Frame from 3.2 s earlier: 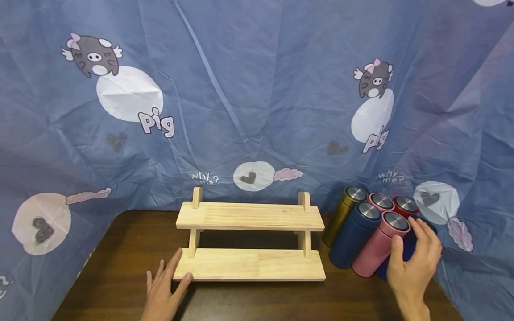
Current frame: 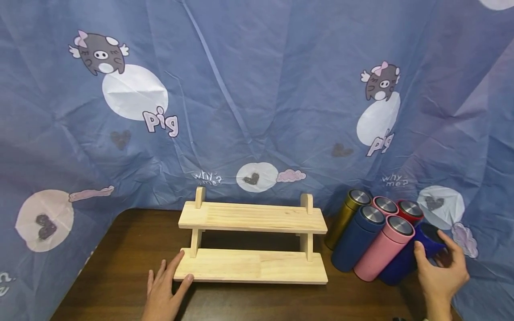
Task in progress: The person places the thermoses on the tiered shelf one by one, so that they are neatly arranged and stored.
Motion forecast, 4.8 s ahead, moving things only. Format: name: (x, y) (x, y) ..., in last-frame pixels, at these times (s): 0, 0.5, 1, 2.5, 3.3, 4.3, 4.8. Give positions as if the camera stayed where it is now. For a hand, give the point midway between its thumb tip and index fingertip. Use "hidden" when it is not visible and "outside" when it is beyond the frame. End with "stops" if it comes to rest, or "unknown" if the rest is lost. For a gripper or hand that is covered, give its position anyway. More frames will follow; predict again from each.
glossy blue thermos with black top: (411, 253) (418, 255) (432, 254) (363, 253) (321, 249) (283, 217) (268, 203)
right hand: (417, 233) (429, 231) (444, 230) (372, 230) (328, 224) (288, 189) (271, 174)

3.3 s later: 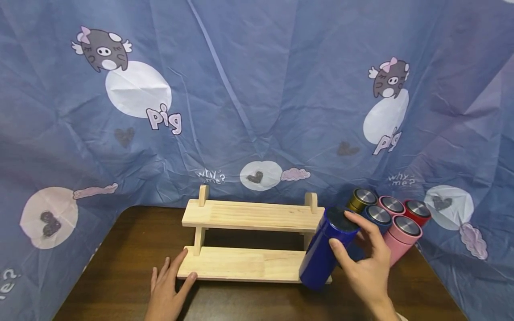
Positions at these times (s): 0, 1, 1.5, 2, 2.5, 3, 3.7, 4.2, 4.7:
glossy blue thermos with black top: (326, 250) (288, 217) (272, 203) (253, 193) (239, 187) (230, 181) (222, 179) stops
right hand: (333, 224) (293, 188) (275, 173) (255, 164) (238, 159) (229, 155) (220, 152) (221, 152) (226, 153)

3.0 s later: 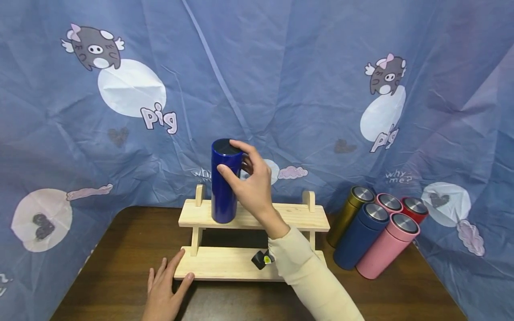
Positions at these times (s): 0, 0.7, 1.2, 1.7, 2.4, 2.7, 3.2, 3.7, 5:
right hand: (224, 154) (216, 151) (216, 151) (222, 152) (246, 168) (254, 177) (278, 191) (297, 208) (357, 224)

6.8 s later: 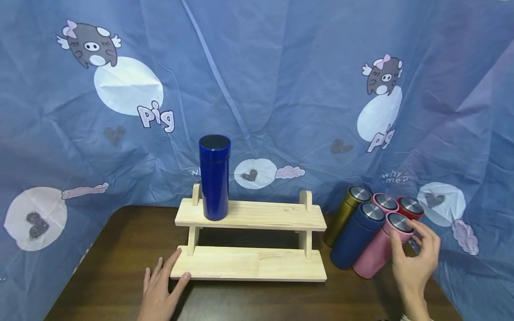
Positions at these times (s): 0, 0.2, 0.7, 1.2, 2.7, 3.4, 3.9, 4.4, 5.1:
pink thermos with silver top: (382, 246) (382, 246) (383, 246) (384, 246) (396, 248) (379, 250) (365, 251) (348, 247) (326, 233)
right hand: (391, 223) (388, 223) (387, 225) (387, 224) (404, 223) (387, 226) (373, 229) (353, 225) (333, 206)

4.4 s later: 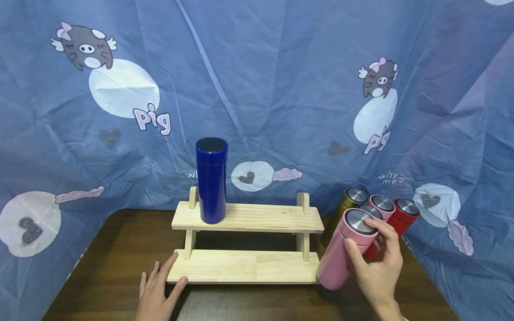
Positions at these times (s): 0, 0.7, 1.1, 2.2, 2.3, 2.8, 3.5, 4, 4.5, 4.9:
pink thermos with silver top: (345, 249) (324, 235) (314, 226) (279, 199) (278, 197) (269, 191) (259, 185) stops
right hand: (351, 227) (330, 208) (320, 197) (283, 171) (281, 170) (271, 165) (259, 158) (260, 157) stops

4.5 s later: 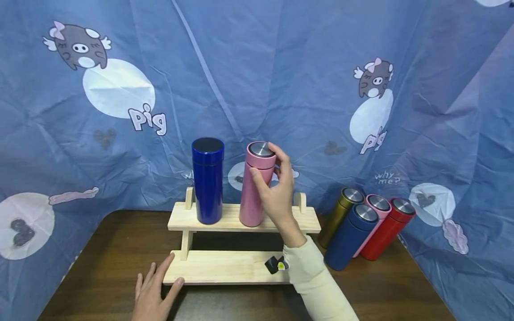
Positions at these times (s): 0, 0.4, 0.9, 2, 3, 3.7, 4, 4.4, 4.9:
right hand: (257, 157) (260, 157) (267, 161) (302, 200) (322, 221) (348, 225) (364, 222) (370, 219) (360, 220)

